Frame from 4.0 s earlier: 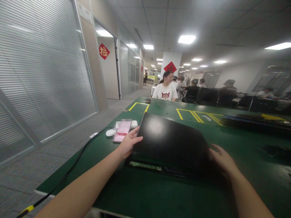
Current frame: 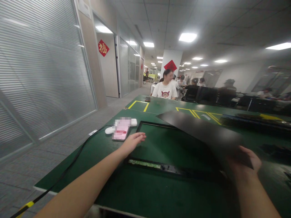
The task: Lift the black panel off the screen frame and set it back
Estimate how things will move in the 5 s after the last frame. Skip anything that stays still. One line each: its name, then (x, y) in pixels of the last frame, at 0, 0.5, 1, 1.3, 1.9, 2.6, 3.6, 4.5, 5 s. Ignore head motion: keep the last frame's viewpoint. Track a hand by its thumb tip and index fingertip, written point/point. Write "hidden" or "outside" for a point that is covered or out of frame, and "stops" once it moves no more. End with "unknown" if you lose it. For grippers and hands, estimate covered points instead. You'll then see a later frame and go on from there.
black flat panel: (205, 134) (184, 138) (168, 135) (167, 135) (171, 139) (171, 139) (170, 140) (171, 141) (170, 143)
left hand: (144, 135)/(146, 134) (136, 130)/(143, 127) (130, 128)/(133, 121) (132, 134)/(133, 127) (138, 139)/(137, 131) (138, 139)/(137, 132) (140, 133)/(139, 130) (140, 135)/(139, 129) (138, 139)/(138, 133)
right hand: (236, 148)/(239, 146) (227, 147)/(227, 143) (208, 148)/(203, 144) (211, 147)/(209, 144) (214, 148)/(212, 147) (213, 149)/(212, 149) (213, 150)/(211, 151) stops

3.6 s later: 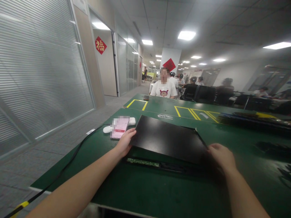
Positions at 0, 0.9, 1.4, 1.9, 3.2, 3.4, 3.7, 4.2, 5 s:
black flat panel: (168, 139) (169, 140) (168, 142) (169, 141) (169, 142) (169, 142) (169, 142) (169, 144) (170, 144)
left hand: (138, 132)/(137, 129) (138, 133)/(138, 128) (136, 138)/(137, 132) (140, 134)/(137, 131) (137, 137)/(139, 130) (137, 137)/(140, 131) (139, 136)/(142, 133) (137, 141)/(138, 139) (141, 153)/(143, 143)

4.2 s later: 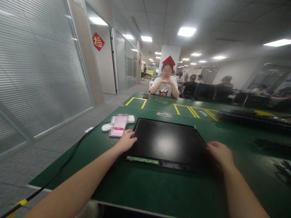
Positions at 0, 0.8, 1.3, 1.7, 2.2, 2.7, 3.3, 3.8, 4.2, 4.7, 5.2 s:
left hand: (136, 139)/(137, 136) (140, 150)/(142, 141) (135, 157)/(139, 149) (136, 156)/(138, 150) (135, 156)/(136, 151) (136, 141)/(137, 135) (131, 137)/(138, 133) (134, 134)/(138, 127) (136, 133)/(136, 126) (139, 135)/(140, 131) (140, 135)/(141, 132)

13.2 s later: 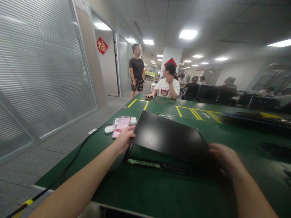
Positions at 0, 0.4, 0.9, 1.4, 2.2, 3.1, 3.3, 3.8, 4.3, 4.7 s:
black flat panel: (171, 136) (172, 139) (172, 139) (171, 140) (171, 140) (171, 144) stops
left hand: (135, 136)/(138, 128) (138, 139)/(140, 130) (137, 139)/(139, 130) (142, 136)/(139, 132) (143, 138)/(143, 129) (141, 143)/(140, 137) (142, 143)/(141, 138) (141, 144)/(140, 138) (141, 156)/(145, 141) (139, 160)/(147, 148)

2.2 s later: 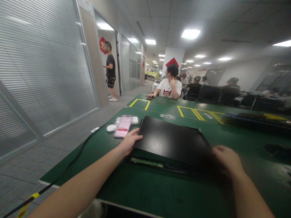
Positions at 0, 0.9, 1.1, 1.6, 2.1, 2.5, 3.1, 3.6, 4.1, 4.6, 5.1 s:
left hand: (144, 137)/(144, 128) (143, 142)/(142, 136) (143, 143)/(142, 137) (142, 143)/(141, 137) (142, 155)/(146, 140) (140, 159)/(149, 147) (140, 144)/(142, 136) (135, 141)/(142, 137) (139, 138)/(142, 132) (139, 136)/(140, 129) (143, 132)/(142, 129)

